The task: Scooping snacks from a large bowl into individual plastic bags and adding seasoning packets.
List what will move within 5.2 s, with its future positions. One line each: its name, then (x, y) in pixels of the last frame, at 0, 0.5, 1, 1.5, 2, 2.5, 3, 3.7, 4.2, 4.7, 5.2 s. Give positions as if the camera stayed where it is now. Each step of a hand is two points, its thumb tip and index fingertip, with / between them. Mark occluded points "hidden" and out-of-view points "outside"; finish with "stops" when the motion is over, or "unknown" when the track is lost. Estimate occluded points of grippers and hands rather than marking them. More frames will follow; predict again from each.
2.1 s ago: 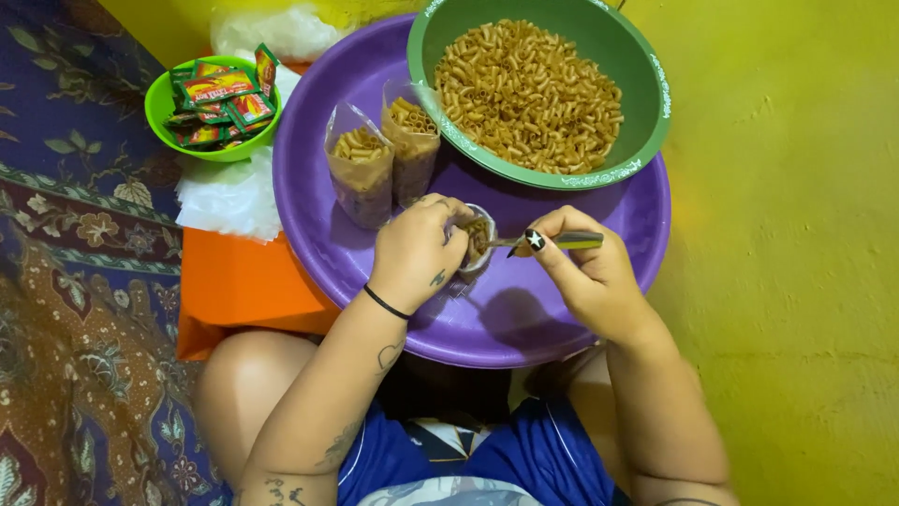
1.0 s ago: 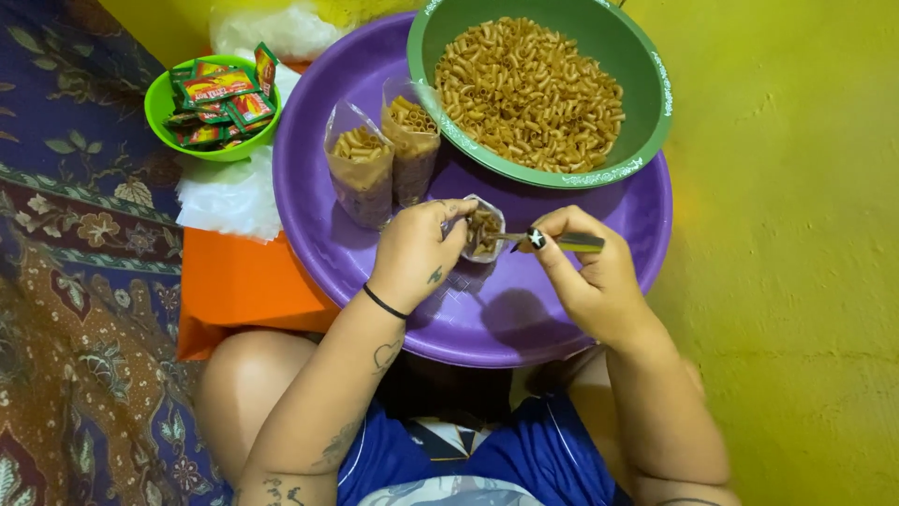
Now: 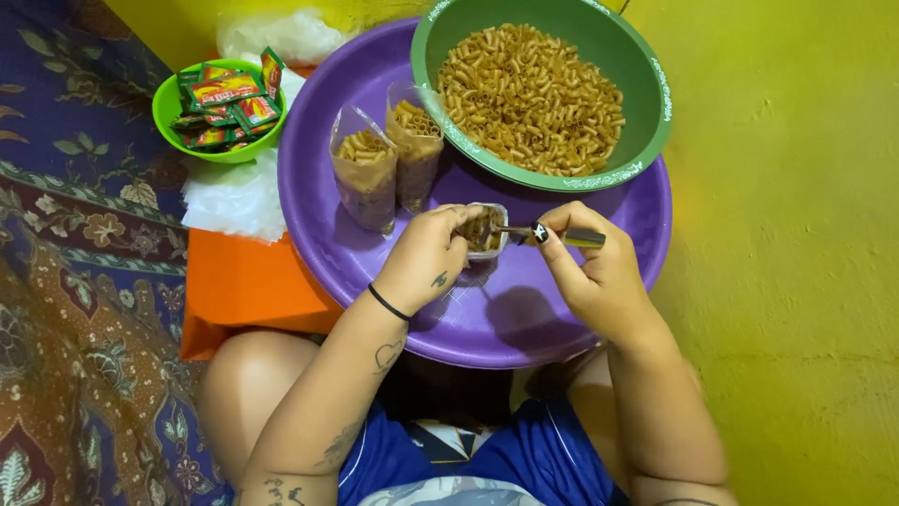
clear plastic bag of macaroni snacks: (483, 239) (481, 246) (487, 249) (486, 244) (486, 250) (486, 251) (473, 254) (480, 238) stops
metal spoon: (531, 232) (522, 246) (541, 239) (529, 242) (518, 254) (529, 243) (516, 246) (542, 235) (540, 236) (535, 237) (543, 237)
left hand: (453, 243)/(483, 215) (464, 238)/(482, 219) (465, 253)/(498, 227) (467, 233)/(482, 217) (472, 241)/(465, 233) (461, 245)/(484, 236) (454, 234)/(472, 236) (455, 238)/(483, 205) (455, 240)/(482, 223) stops
right hand: (537, 231)/(536, 243) (529, 243)/(526, 255) (549, 236)/(544, 249) (535, 239)/(534, 250) (524, 254)/(523, 267) (538, 242)/(531, 250) (522, 244)/(518, 254) (552, 232)/(545, 242) (549, 235)/(542, 244) (542, 234)/(534, 245) (552, 233)/(546, 243)

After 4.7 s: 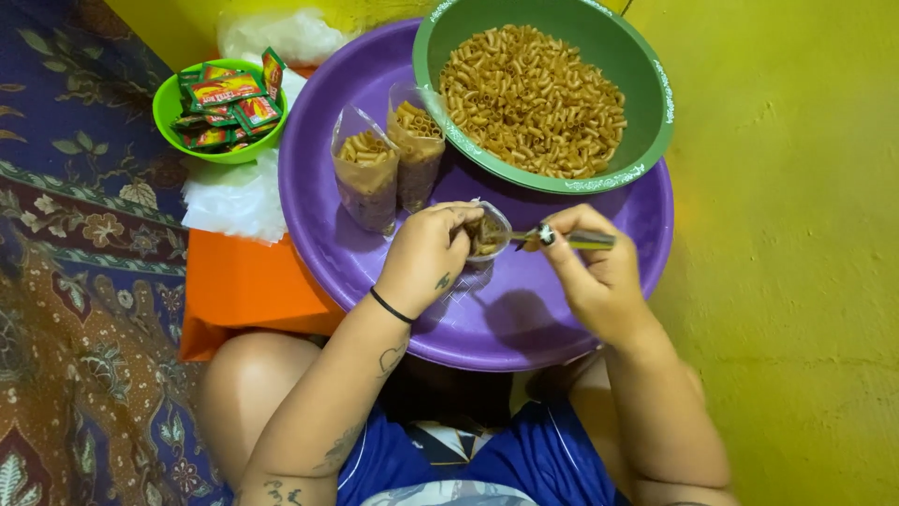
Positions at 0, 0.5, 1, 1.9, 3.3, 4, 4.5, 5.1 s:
left hand: (455, 237)/(485, 219) (456, 236)/(484, 219) (465, 254)/(499, 214) (455, 243)/(484, 223) (464, 237)/(488, 222) (471, 242)/(489, 222) (452, 242)/(482, 222) (454, 246)/(485, 224)

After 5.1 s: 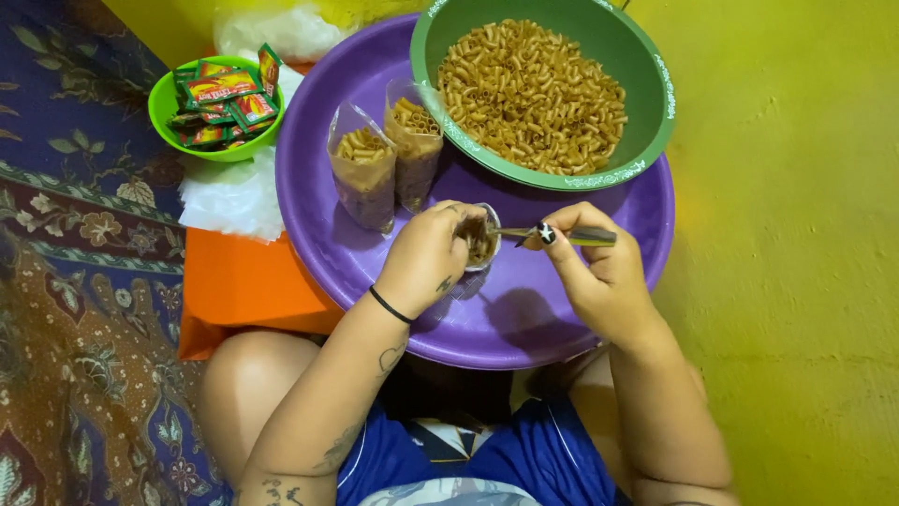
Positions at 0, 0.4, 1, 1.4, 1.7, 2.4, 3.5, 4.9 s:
metal spoon: (535, 233) (541, 239) (541, 239) (537, 243) (525, 245) (531, 245) (530, 252) (523, 253)
right hand: (540, 234)/(534, 242) (550, 238)/(544, 248) (547, 235)/(541, 246) (544, 238)/(539, 251) (529, 241)/(524, 255) (540, 241)/(535, 252) (535, 248)/(531, 259) (527, 250)/(525, 260)

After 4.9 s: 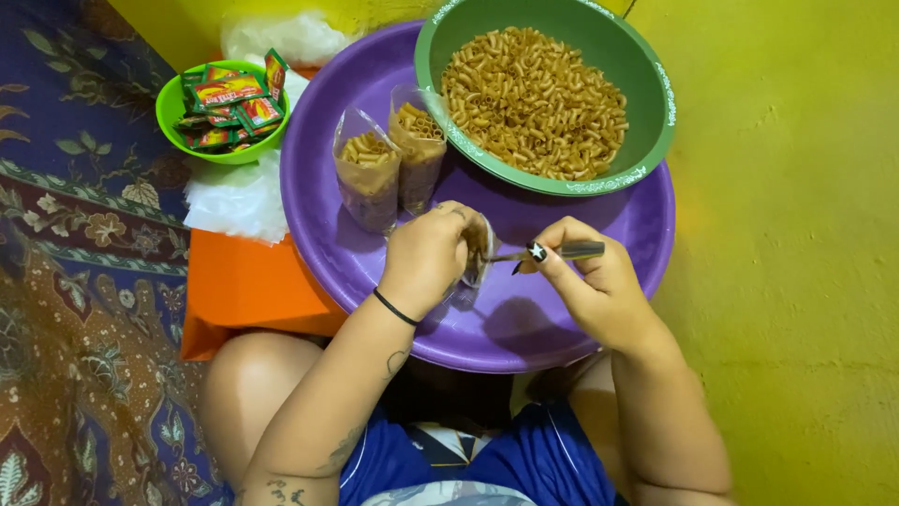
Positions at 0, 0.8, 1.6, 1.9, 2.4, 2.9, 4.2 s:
metal spoon: (527, 256) (532, 244) (545, 242) (529, 248) (528, 252) (528, 251) (546, 242)
left hand: (458, 239)/(477, 228) (465, 241)/(491, 222) (467, 253)/(495, 241) (457, 237)/(485, 218) (457, 239)/(483, 230) (457, 246)/(480, 231) (460, 241)/(478, 237)
right hand: (531, 253)/(528, 263) (536, 244)/(531, 253) (553, 239)/(546, 249) (534, 244)/(530, 256) (533, 248)/(529, 260) (533, 247)/(528, 258) (553, 240)/(544, 249)

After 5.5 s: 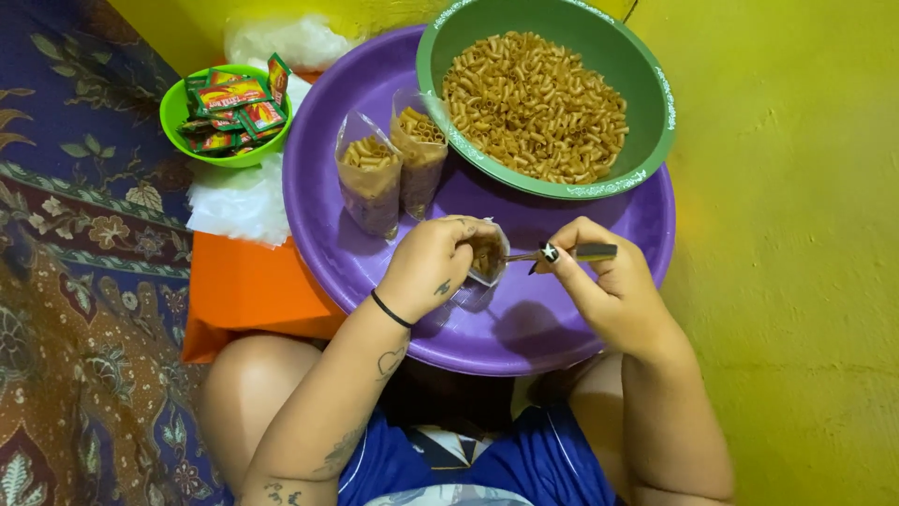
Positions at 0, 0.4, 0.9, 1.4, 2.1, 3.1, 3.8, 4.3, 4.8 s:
clear plastic bag of macaroni snacks: (486, 260) (484, 260) (482, 248) (479, 242) (477, 247) (481, 252) (483, 242) stops
metal spoon: (538, 256) (539, 253) (581, 145) (561, 161) (576, 158) (555, 221) (520, 242) stops
left hand: (460, 250)/(497, 237) (460, 250)/(495, 236) (459, 250)/(493, 212) (455, 245)/(487, 206) (456, 251)/(487, 212) (456, 251)/(485, 211) (459, 250)/(483, 210) (456, 246)/(485, 218) (459, 247)/(494, 217)
right hand: (547, 254)/(543, 263) (547, 250)/(543, 259) (615, 145)/(606, 149) (585, 157)/(576, 157) (626, 127)/(608, 144) (571, 196)/(567, 211) (528, 240)/(519, 230) (529, 247)/(524, 247) (522, 240)/(519, 246)

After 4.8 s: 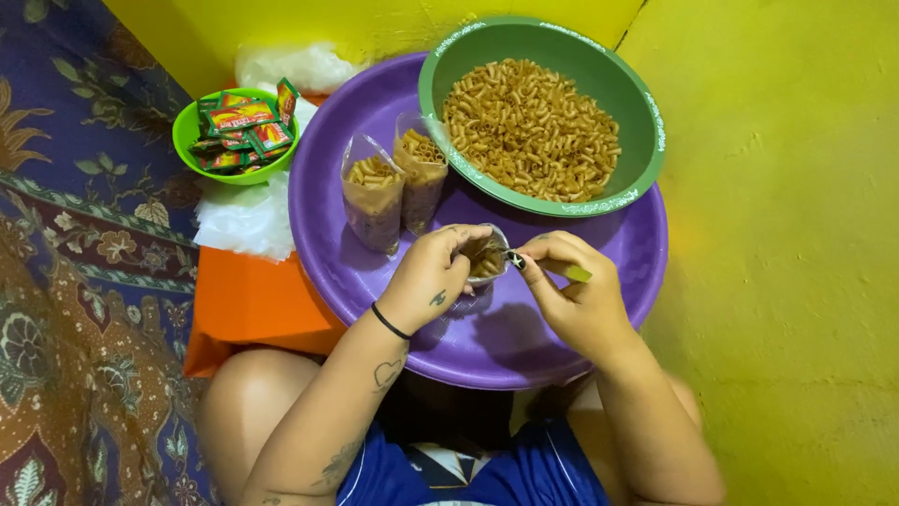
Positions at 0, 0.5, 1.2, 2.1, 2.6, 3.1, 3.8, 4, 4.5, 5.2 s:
metal spoon: (523, 260) (515, 263) (516, 251) (517, 255) (525, 259) (528, 256) (527, 248) (543, 246) (541, 253) (530, 262)
left hand: (460, 263)/(493, 234) (460, 260)/(492, 239) (456, 253)/(485, 227) (454, 254)/(481, 233) (468, 256)/(466, 241) (458, 264)/(479, 256) (456, 256)/(483, 240) (457, 260)/(488, 241) (462, 261)/(487, 249) (464, 264)/(494, 254)
right hand: (519, 256)/(517, 261) (510, 262)/(509, 269) (512, 249)/(511, 259) (513, 253)/(515, 267) (514, 255)/(516, 274) (527, 248)/(524, 267) (527, 242)/(520, 261) (544, 237)/(534, 253) (541, 243)/(534, 261) (523, 253)/(516, 274)

